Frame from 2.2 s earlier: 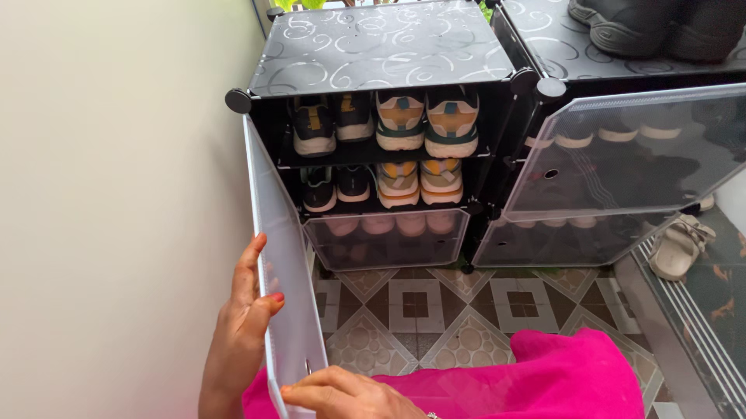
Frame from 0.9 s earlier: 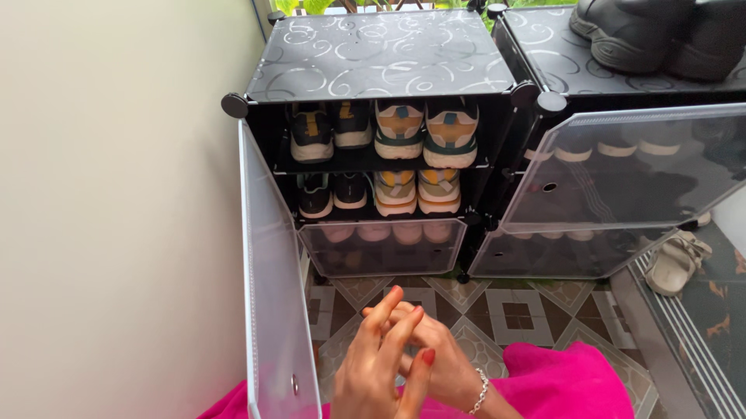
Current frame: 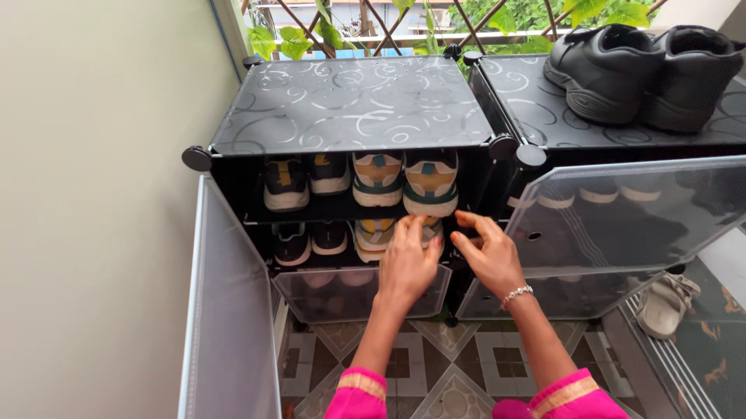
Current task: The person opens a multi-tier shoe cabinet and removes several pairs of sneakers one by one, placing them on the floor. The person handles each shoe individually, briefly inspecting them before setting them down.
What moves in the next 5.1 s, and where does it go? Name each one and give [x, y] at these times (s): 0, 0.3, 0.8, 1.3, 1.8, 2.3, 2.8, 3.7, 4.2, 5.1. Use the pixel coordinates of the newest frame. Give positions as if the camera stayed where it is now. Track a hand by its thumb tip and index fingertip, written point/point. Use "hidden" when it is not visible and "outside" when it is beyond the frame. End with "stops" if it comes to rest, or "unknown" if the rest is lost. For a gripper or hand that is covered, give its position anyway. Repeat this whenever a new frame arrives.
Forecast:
white sneaker with teal stripe: [430, 183] [430, 183] [431, 176] [424, 177] [426, 176] [428, 176] [429, 177] [441, 197] [449, 222] [468, 284]
left hand: [436, 239]/[422, 215] [436, 215]/[408, 187] [437, 207]/[412, 181] [432, 204]/[397, 177] [437, 198]/[396, 173] [436, 200]/[398, 175] [438, 201]/[400, 175] [450, 240]/[412, 204] [456, 268]/[415, 228] [471, 351]/[426, 295]
right hand: [455, 235]/[460, 213] [452, 205]/[470, 181] [439, 193]/[462, 163] [429, 192]/[451, 162] [432, 192]/[455, 161] [431, 195]/[456, 165] [431, 198]/[456, 169] [444, 234]/[468, 201] [451, 264]/[475, 226] [470, 347]/[492, 305]

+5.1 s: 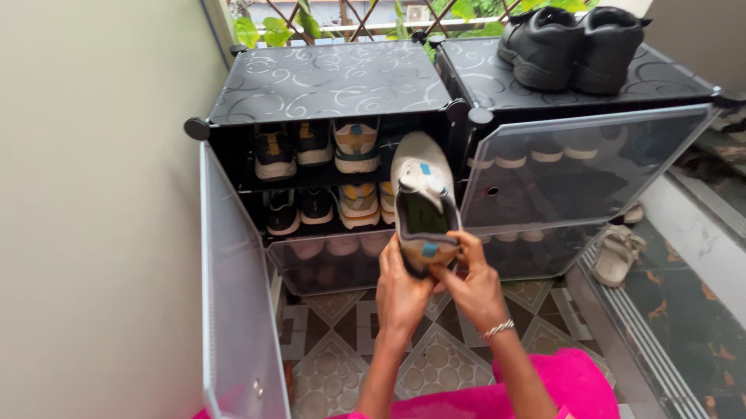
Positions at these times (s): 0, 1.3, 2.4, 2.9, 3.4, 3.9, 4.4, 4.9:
white sneaker with teal stripe: [424, 204] [436, 262] [542, 304] [552, 335] [550, 347] [545, 349] [540, 342] [543, 343]
left hand: [435, 271]/[396, 229] [438, 344]/[408, 302] [510, 364]/[503, 319] [515, 381]/[523, 346] [509, 392]/[520, 367] [506, 386]/[511, 367] [494, 378]/[502, 355] [492, 383]/[504, 350]
right hand: [434, 269]/[452, 235] [439, 346]/[458, 318] [506, 369]/[531, 368] [513, 391]/[542, 401] [516, 369]/[546, 381] [518, 384]/[548, 392] [499, 387]/[525, 392] [494, 398]/[518, 399]

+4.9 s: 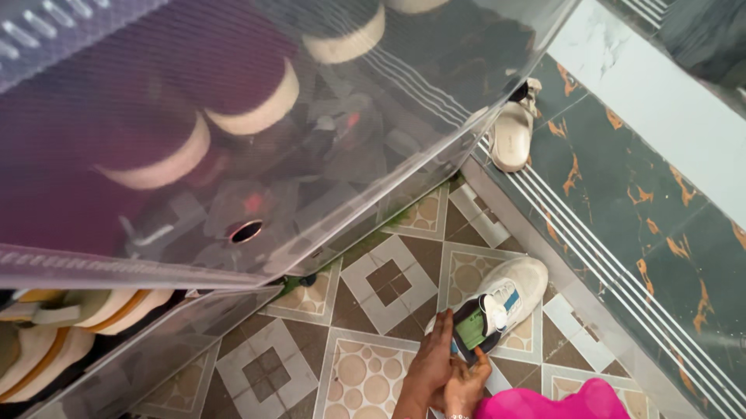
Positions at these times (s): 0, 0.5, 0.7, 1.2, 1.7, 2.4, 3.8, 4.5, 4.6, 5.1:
white sneaker with teal stripe: [495, 307] [494, 320] [509, 324] [560, 360] stops
left hand: [449, 359]/[447, 309] [441, 369]/[413, 323] [426, 368]/[397, 320] [392, 379]/[343, 340] [249, 386]/[156, 366] outside outside outside outside outside
right hand: [454, 357]/[479, 345] [449, 363]/[486, 346] [438, 356]/[469, 334] [399, 373]/[423, 334] [307, 371]/[325, 306] outside outside outside outside outside

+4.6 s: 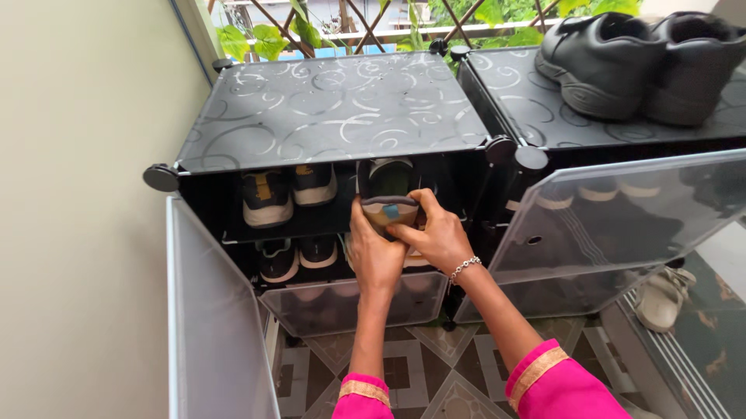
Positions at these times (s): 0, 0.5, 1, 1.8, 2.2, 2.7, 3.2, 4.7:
white sneaker with teal stripe: [388, 198] [406, 211] [425, 236] [487, 303] [546, 321] [597, 345] [604, 362] [557, 371]
left hand: [410, 224]/[355, 195] [436, 270]/[368, 227] [459, 317]/[385, 266] [505, 400]/[441, 340] outside/[502, 349] outside/[553, 354] outside/[569, 358] [540, 404]/[529, 354]
right hand: [391, 229]/[411, 199] [410, 267]/[430, 232] [427, 312]/[450, 270] [486, 407]/[515, 366] outside/[569, 393] outside/[613, 407] [580, 418]/[616, 412] [524, 392]/[546, 396]

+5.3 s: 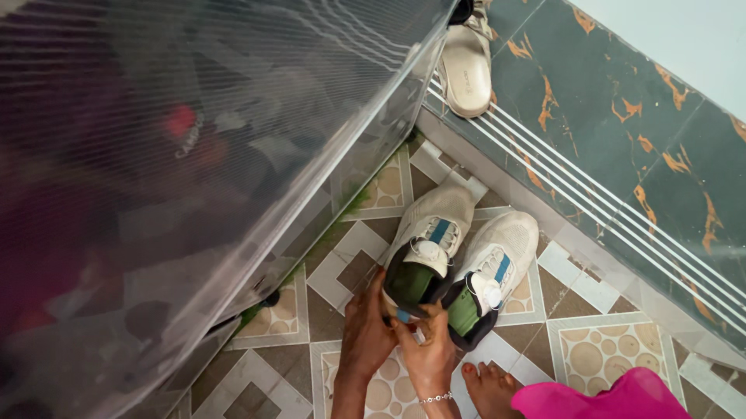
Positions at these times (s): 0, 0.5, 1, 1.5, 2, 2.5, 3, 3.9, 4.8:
white sneaker with teal stripe: [428, 250] [425, 251] [428, 251] [429, 254] [426, 256] [442, 274] stops
left hand: [412, 327]/[379, 269] [411, 325]/[377, 270] [400, 321]/[380, 274] [393, 326]/[381, 281] [392, 326]/[378, 284] [399, 355]/[357, 312] [395, 388]/[340, 350] outside outside
right hand: [395, 321]/[417, 306] [394, 321]/[418, 308] [396, 324]/[419, 309] [398, 329]/[420, 313] [399, 328]/[419, 311] [401, 354]/[436, 325] [383, 380]/[422, 329] outside unknown

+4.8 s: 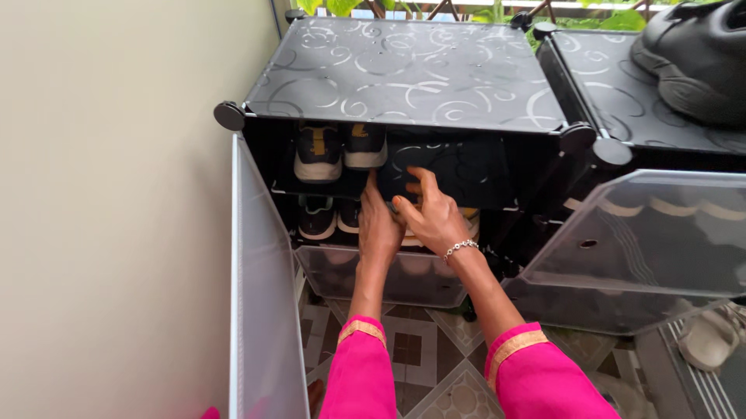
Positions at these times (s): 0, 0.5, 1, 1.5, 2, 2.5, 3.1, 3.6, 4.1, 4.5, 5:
navy sneaker with yellow lining: [365, 144] [372, 152] [371, 151] [372, 155] [380, 154] [393, 159] [420, 184] [440, 226] [482, 278] [530, 313] [616, 377]
left hand: [404, 203]/[369, 171] [385, 187]/[357, 158] [380, 180]/[350, 148] [376, 182]/[351, 149] [383, 181]/[351, 148] [403, 194]/[362, 158] [434, 238]/[388, 199] [451, 297]/[404, 253] [478, 354]/[436, 308] [508, 399]/[474, 345] outside/[548, 389]
right hand: [396, 197]/[414, 165] [378, 166]/[397, 136] [363, 158]/[381, 131] [365, 161]/[382, 139] [370, 164]/[396, 135] [388, 183]/[415, 150] [415, 228]/[441, 195] [434, 290]/[460, 251] [467, 354]/[497, 321] [498, 402]/[534, 370] outside

